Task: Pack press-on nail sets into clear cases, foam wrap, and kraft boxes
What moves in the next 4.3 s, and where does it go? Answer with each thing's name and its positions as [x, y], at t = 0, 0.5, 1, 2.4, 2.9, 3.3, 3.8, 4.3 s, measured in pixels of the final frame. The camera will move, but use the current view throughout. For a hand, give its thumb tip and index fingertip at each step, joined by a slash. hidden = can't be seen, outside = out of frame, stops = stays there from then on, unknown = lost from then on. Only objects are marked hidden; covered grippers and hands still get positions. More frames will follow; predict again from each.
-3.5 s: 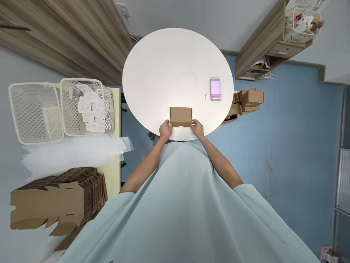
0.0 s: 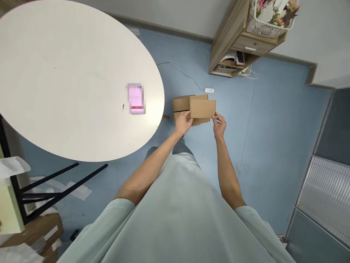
left hand: [191, 119]/[192, 110] [190, 119]/[190, 112] [156, 121]/[160, 118] [96, 121]/[100, 123] outside/[14, 147] outside outside outside
right hand: [213, 114]/[214, 111] [211, 112]/[213, 110] [174, 111]/[176, 109] [118, 120]/[120, 121] [35, 136]/[52, 137] outside outside outside

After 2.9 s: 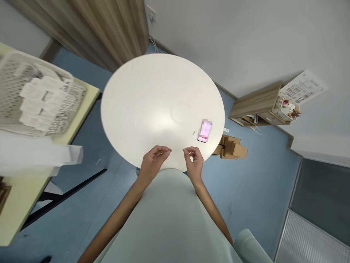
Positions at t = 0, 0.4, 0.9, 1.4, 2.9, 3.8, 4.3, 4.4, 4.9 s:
card of teal press-on nails: hidden hidden hidden hidden [29, 142] [82, 158] [71, 158] [68, 158] [51, 166]
left hand: [171, 151]/[168, 152] [50, 178]/[64, 173] outside/[2, 179] outside/[1, 145] [1, 143]/[31, 137] [71, 181]/[95, 148] [45, 166]/[70, 149] [42, 166]/[66, 150] [7, 174]/[79, 158]
right hand: [185, 149]/[185, 151] [111, 178]/[122, 177] [63, 174]/[80, 171] [68, 160]/[81, 160] [35, 140]/[59, 137] [81, 156]/[101, 152] [65, 153]/[97, 153] [59, 154]/[95, 153] [46, 158]/[82, 153]

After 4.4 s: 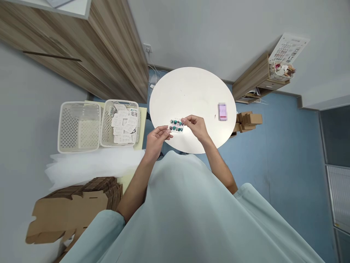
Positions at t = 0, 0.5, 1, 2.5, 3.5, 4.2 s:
card of teal press-on nails: [176, 126] [176, 127] [173, 123] [174, 124] [186, 129] [194, 130]
left hand: [171, 129]/[168, 127] [171, 127]/[179, 125] [175, 129]/[168, 120] [177, 131]/[170, 122] [182, 131]/[182, 131] [195, 131]/[188, 129]
right hand: [180, 118]/[183, 123] [179, 118]/[181, 122] [177, 120]/[180, 125] [176, 124]/[179, 128] [190, 129]/[191, 129] [201, 127]/[197, 130]

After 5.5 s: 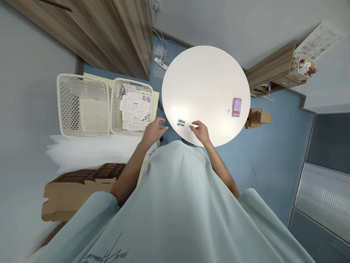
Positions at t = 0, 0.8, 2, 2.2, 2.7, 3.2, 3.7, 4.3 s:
clear plastic hinged case: hidden hidden [184, 123] [197, 126] [209, 134] [205, 137] [197, 138] [186, 139]
left hand: [168, 128]/[165, 124] [103, 102]/[101, 98] [187, 125]/[180, 121] [202, 128]/[193, 124] [213, 135]/[204, 128] [210, 140]/[200, 129] [198, 144]/[190, 126] [188, 143]/[183, 130]
right hand: [190, 126]/[191, 125] [157, 120]/[162, 118] [180, 131]/[180, 113] [192, 132]/[194, 116] [208, 146]/[210, 119] [208, 147]/[202, 126] [203, 141]/[201, 136] [195, 125]/[191, 126]

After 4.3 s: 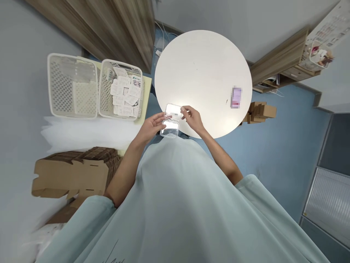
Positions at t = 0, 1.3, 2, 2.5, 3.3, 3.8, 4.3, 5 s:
card of teal press-on nails: hidden [184, 106] [186, 116] [184, 119] [180, 121] [183, 114] [181, 115] [172, 112]
clear plastic hinged case: [171, 123] [165, 116] [187, 112] [184, 113] [181, 116] [183, 113] [181, 114] [172, 111]
left hand: [170, 126]/[169, 114] [164, 116]/[162, 110] [183, 110]/[184, 105] [180, 112]/[182, 106] [175, 112]/[177, 106] [178, 108]/[180, 102] [177, 110]/[176, 102] [172, 115]/[167, 112]
right hand: [180, 108]/[179, 110] [187, 107]/[189, 105] [191, 116]/[193, 113] [189, 114]/[191, 110] [194, 100]/[191, 101] [189, 123]/[190, 118] [186, 117]/[187, 123] [175, 115]/[177, 120]

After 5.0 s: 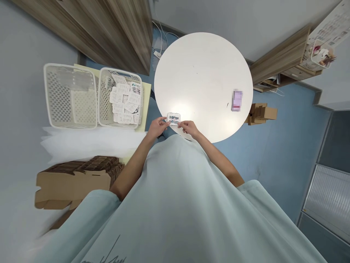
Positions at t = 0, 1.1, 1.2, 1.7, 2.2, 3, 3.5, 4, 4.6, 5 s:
white foam wrap sheet: hidden hidden hidden [82, 144] [85, 141] [79, 143] [180, 92] [205, 107] [198, 110] [196, 109]
left hand: [173, 122]/[168, 119] [145, 134]/[145, 130] [138, 139]/[138, 134] [109, 164]/[109, 160] [106, 162]/[108, 158] [107, 140]/[112, 133] [192, 116]/[187, 111] [209, 122]/[204, 120] [196, 117]/[190, 117] [186, 115]/[182, 114]
right hand: [176, 122]/[178, 126] [161, 133]/[161, 131] [150, 137]/[149, 134] [123, 149]/[120, 142] [126, 143]/[128, 143] [109, 135]/[119, 135] [198, 118]/[200, 121] [209, 117]/[205, 117] [203, 115]/[204, 119] [204, 115]/[209, 117]

